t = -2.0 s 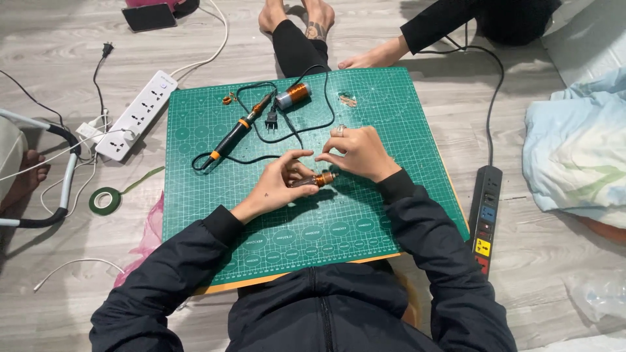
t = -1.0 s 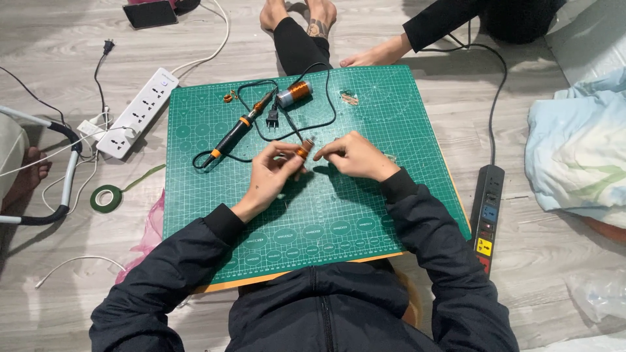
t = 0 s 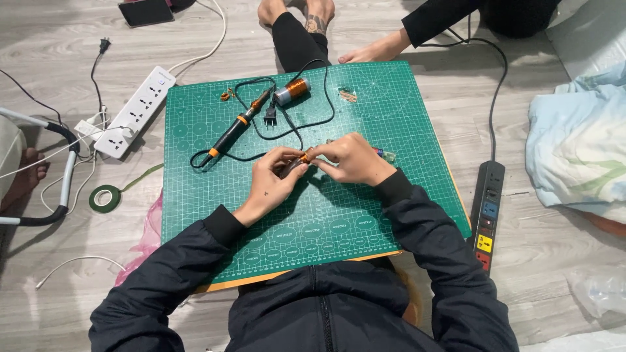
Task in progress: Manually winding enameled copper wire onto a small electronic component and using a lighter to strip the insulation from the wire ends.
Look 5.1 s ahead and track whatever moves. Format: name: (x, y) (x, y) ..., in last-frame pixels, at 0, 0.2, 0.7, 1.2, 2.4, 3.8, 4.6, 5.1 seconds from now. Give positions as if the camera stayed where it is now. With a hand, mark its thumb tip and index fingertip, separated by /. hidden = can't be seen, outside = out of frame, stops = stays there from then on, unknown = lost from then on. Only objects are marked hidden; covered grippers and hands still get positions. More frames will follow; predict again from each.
brown screwdriver with copper wire coil: (295, 164) (294, 158) (299, 162) (308, 175) (302, 163) (292, 153) (311, 178) (299, 160)
left hand: (304, 166)/(303, 154) (298, 160)/(294, 146) (299, 161)/(293, 144) (314, 188)/(312, 161) (305, 172)/(307, 150) (298, 159)/(294, 138) (312, 188)/(319, 159) (303, 165)/(302, 148)
right hand: (313, 158)/(312, 160) (315, 158)/(308, 159) (319, 158)/(314, 156) (317, 150)/(316, 150) (328, 147)/(322, 147) (321, 150)/(313, 151) (316, 154)/(334, 148) (316, 148)/(320, 149)

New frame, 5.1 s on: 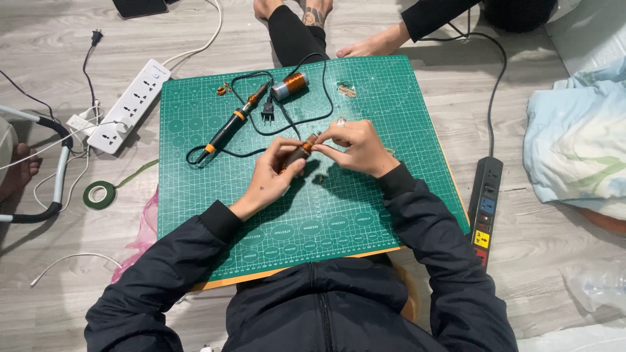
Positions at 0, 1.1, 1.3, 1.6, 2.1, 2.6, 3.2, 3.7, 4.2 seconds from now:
brown screwdriver with copper wire coil: (297, 155) (308, 166) (310, 174) (313, 178) (294, 151) (269, 137) (307, 172) (315, 185) (310, 175)
left hand: (301, 161)/(301, 144) (306, 169)/(311, 153) (307, 180)/(308, 148) (310, 183)/(316, 165) (295, 154)/(296, 140) (272, 140)/(265, 125) (308, 178)/(309, 160) (315, 193)/(320, 161) (312, 182)/(315, 166)
right hand: (315, 144)/(319, 145) (328, 148)/(324, 147) (319, 146)/(320, 146) (314, 148)/(328, 143) (320, 148)/(323, 145) (324, 145)/(301, 139) (323, 148)/(317, 145) (316, 148)/(327, 145) (312, 137)/(334, 141)

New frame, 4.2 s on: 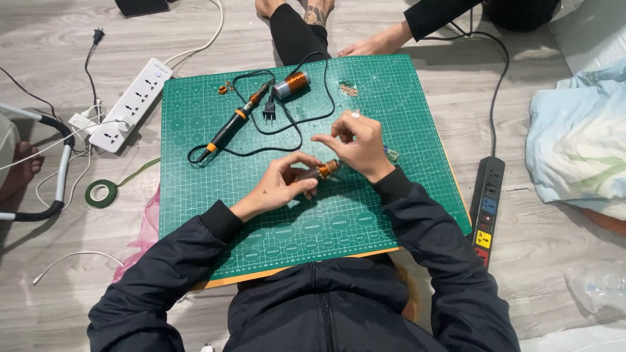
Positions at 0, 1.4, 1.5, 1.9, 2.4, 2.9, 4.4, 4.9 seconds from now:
brown screwdriver with copper wire coil: (311, 174) (309, 171) (306, 166) (286, 143) (289, 153) (287, 161) (288, 161) (281, 153)
left hand: (314, 181)/(316, 165) (311, 178)/(314, 160) (307, 171)/(310, 152) (284, 142)/(285, 129) (284, 139)/(297, 132) (291, 146)/(297, 143) (303, 161)/(291, 146) (286, 145)/(289, 136)
right hand: (314, 135)/(335, 140) (315, 151)/(335, 147) (313, 150)/(333, 148) (311, 153)/(304, 152) (311, 148)/(321, 156) (314, 138)/(321, 148) (311, 137)/(305, 136) (309, 143)/(305, 144)

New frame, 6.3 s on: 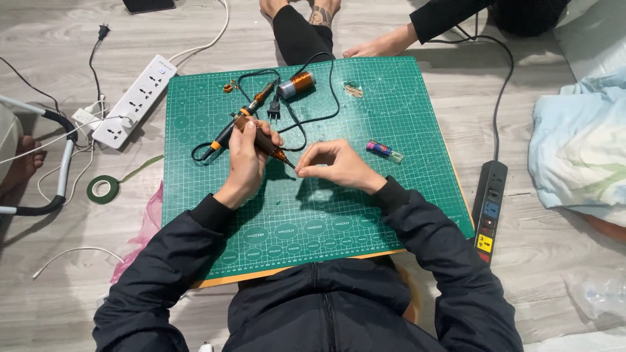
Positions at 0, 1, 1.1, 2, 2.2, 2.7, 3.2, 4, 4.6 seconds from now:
brown screwdriver with copper wire coil: (262, 142) (252, 134) (250, 135) (236, 126) (231, 126) (237, 127) (227, 130) (251, 143) (243, 140)
left hand: (249, 122)/(255, 124) (232, 114)/(239, 117) (231, 115)/(238, 119) (217, 109)/(224, 111) (212, 107)/(219, 107) (229, 108)/(236, 112) (200, 104)/(227, 116) (237, 120)/(244, 122) (224, 121)/(233, 125)
right hand: (300, 176)/(303, 172) (304, 164)/(313, 162) (303, 164)/(311, 163) (350, 125)/(355, 140) (389, 104)/(389, 122) (415, 80)/(419, 110) (423, 79)/(436, 85) (292, 172)/(290, 168) (279, 181)/(271, 169)

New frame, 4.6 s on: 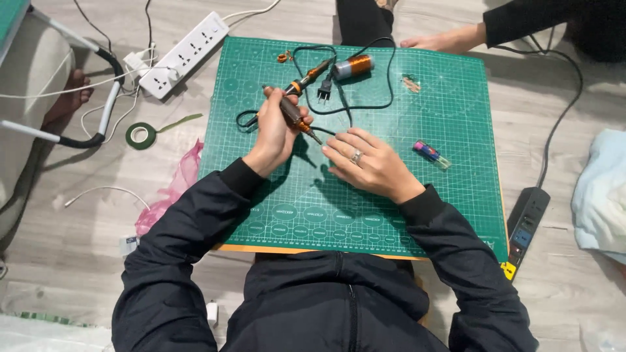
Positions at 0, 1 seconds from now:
brown screwdriver with copper wire coil: (291, 111) (259, 91)
left hand: (276, 87)/(284, 93) (238, 70)/(245, 74)
right hand: (327, 160)/(322, 146) (437, 117)/(420, 110)

